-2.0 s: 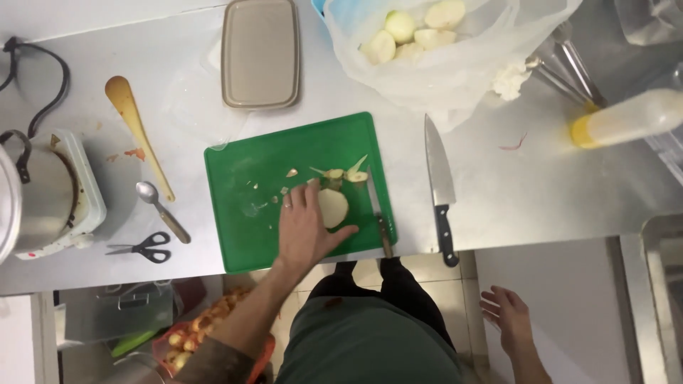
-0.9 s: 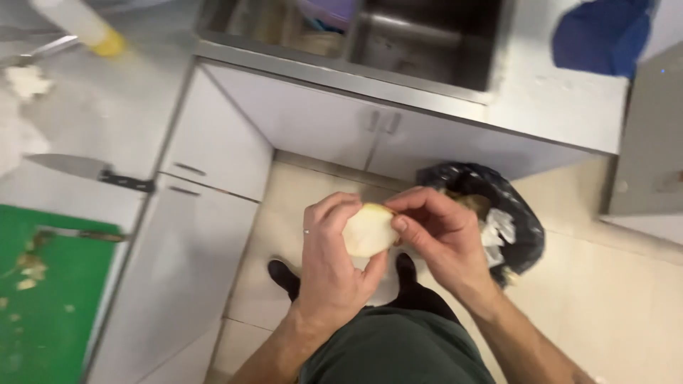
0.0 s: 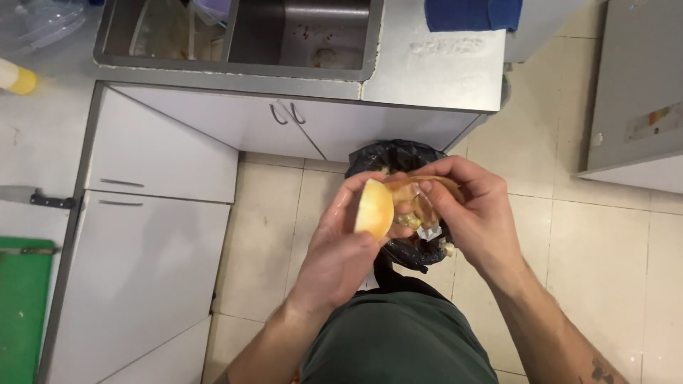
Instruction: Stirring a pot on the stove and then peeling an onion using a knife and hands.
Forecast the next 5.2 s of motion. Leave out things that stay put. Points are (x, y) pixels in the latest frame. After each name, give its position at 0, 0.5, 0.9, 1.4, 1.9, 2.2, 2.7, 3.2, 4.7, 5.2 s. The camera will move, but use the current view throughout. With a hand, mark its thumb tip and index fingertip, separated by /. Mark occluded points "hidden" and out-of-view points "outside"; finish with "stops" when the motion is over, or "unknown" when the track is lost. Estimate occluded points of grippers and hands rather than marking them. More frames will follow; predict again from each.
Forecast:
onion half: (375, 210) (370, 209) (384, 204) (396, 219) (400, 228) (404, 232) (407, 241) (406, 243) (399, 234) (392, 230)
brown onion skin: (418, 187) (439, 188) (435, 196) hidden hidden hidden hidden hidden hidden hidden
left hand: (378, 231)/(384, 178) (340, 208)/(394, 177) (395, 226)/(384, 174) (418, 220)/(389, 179) (417, 224)/(389, 192) (423, 224)/(393, 200) (425, 228)/(393, 211) (431, 230)/(393, 216) (409, 248)/(402, 206) (405, 243)/(394, 201)
right hand: (424, 181)/(414, 178) (451, 176)/(444, 174) (428, 198)/(438, 185) (413, 215)/(410, 192) (428, 212)/(413, 204) (423, 231)/(418, 211) (442, 227)/(426, 219) (442, 241)/(429, 223) (425, 220)/(428, 235) (407, 231)/(416, 233)

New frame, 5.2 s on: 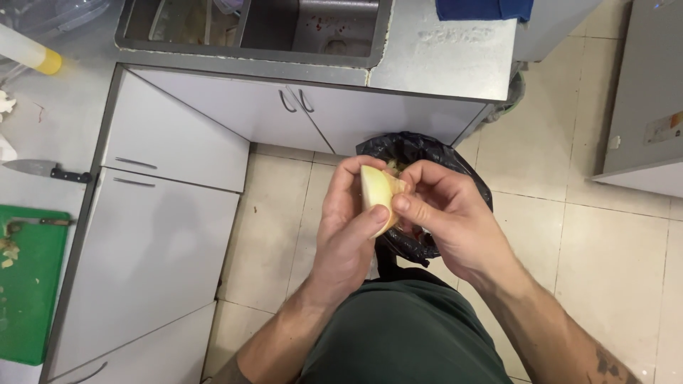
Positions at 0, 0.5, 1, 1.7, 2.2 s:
onion half: (379, 196) (358, 191) (354, 201) (343, 190) (320, 178)
translucent onion skin: (400, 192) (393, 202) (406, 184) (416, 176) (423, 191)
left hand: (389, 207)/(382, 169) (355, 185)/(374, 154) (335, 172)/(382, 173) (318, 163)/(367, 155) (291, 157)/(328, 150)
right hand: (393, 197)/(403, 202) (399, 183)/(411, 195) (416, 153)/(410, 146) (417, 161)/(421, 151) (423, 183)/(418, 172)

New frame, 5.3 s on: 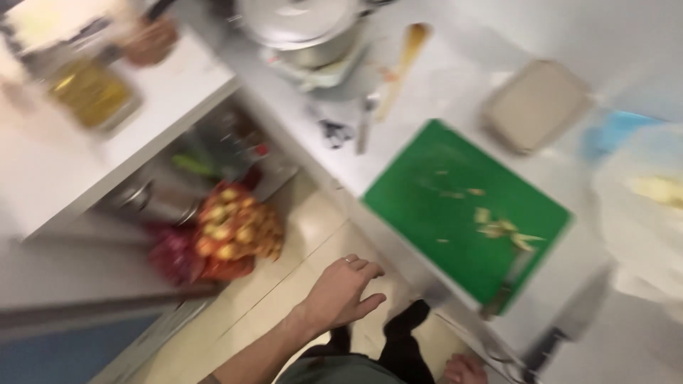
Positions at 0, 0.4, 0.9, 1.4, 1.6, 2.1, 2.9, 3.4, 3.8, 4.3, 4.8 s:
yellow onion: hidden hidden (228, 208) (224, 214) (217, 211) (201, 203) (321, 190) (475, 196) (488, 195) (475, 197) (483, 194)
small wooden-handled knife: (508, 285) (508, 285) (508, 285) (508, 285) (508, 285) (508, 285) (508, 285) (508, 285) (514, 287) (520, 289) (480, 225)
papery onion skin scrap: hidden hidden hidden hidden hidden hidden (341, 176) (495, 185) (524, 225) (552, 240) (552, 240)
left hand: (382, 299)/(379, 275) (274, 313)/(266, 295) (211, 302)/(208, 299) (253, 343)/(248, 348) (234, 324)/(227, 324) (207, 291)/(206, 293) (329, 202)/(333, 179) (492, 220)/(477, 193) (499, 189)/(491, 193) (459, 209)/(489, 195) (469, 212)/(494, 189)
right hand: (449, 356)/(451, 352) (370, 297)/(369, 300) (240, 222)/(244, 225) (211, 227)/(228, 205) (205, 223)/(222, 204) (198, 210)/(208, 202) (306, 206)/(333, 183) (479, 207)/(483, 195) (544, 223)/(540, 220) (500, 297)/(515, 308) (464, 248)/(467, 254)

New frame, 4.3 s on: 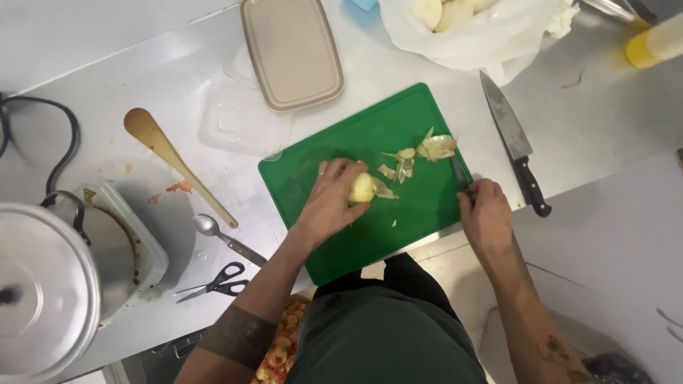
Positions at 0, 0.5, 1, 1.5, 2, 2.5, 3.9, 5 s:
small wooden-handled knife: (461, 176) (388, 189) (399, 195) (389, 191) (387, 190) (383, 189) (411, 167) (430, 144)
left hand: (365, 207)/(364, 171) (372, 200)/(360, 164) (372, 201)/(362, 164) (372, 204)/(364, 164) (371, 202)/(365, 163) (372, 202)/(365, 164) (342, 201)/(348, 164) (380, 217)/(373, 164)
right hand: (460, 195)/(475, 189) (404, 217)/(410, 214) (403, 214)/(407, 212) (392, 216)/(404, 220) (390, 216)/(402, 220) (388, 211)/(399, 214) (417, 205)/(415, 208) (413, 177)/(413, 180)

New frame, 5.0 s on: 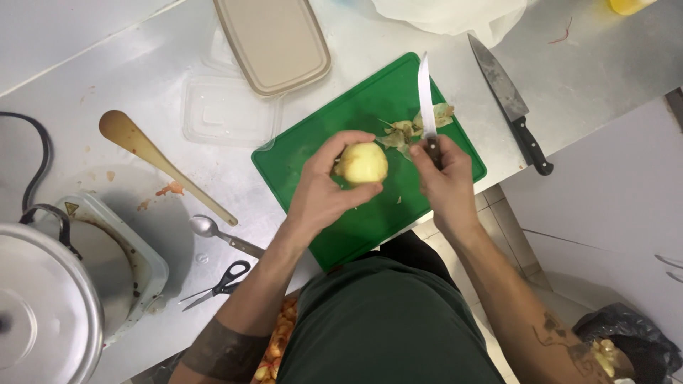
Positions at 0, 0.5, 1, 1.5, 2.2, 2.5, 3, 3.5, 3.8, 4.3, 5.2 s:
yellow onion: (363, 164) (371, 167) (375, 173) (375, 173) (380, 172) (381, 174) (374, 172) (362, 165) (355, 161) (376, 168) (378, 166)
small wooden-handled knife: (428, 110) (410, 161) (390, 174) (391, 175) (396, 180) (396, 184) (400, 189) (410, 177) (418, 163) (397, 169) (390, 176)
left hand: (385, 191)/(372, 136) (363, 185)/(368, 151) (371, 196)/(373, 151) (373, 194)/(374, 152) (374, 193)/(379, 152) (374, 196)/(380, 154) (377, 194)/(369, 155) (376, 189)/(349, 146) (360, 182)/(350, 136) (382, 190)/(373, 147) (386, 185)/(370, 159)
right hand: (412, 147)/(413, 150) (410, 194)/(416, 203) (392, 199)/(400, 207) (393, 200)/(403, 207) (402, 210)/(412, 211) (403, 213)/(411, 212) (413, 220)/(420, 223) (419, 208)/(427, 212) (423, 198)/(435, 203) (405, 202)/(415, 206) (403, 205)/(412, 198)

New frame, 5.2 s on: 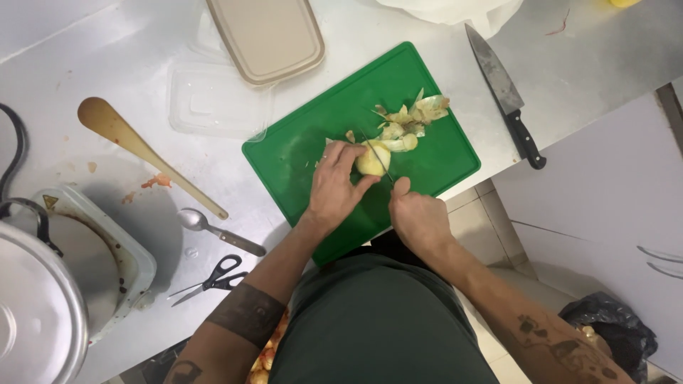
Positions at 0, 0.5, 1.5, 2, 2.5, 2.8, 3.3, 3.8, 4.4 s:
yellow onion: (372, 159) (375, 159) (475, 215) outside outside outside outside outside outside
small wooden-handled knife: (384, 169) (385, 173) (457, 128) stops
left hand: (380, 178)/(364, 151) (377, 180)/(364, 149) (463, 235)/(473, 183) outside outside outside outside outside outside
right hand: (396, 198)/(406, 191) (397, 211)/(406, 200) (501, 191)/(490, 172) outside outside outside outside outside outside

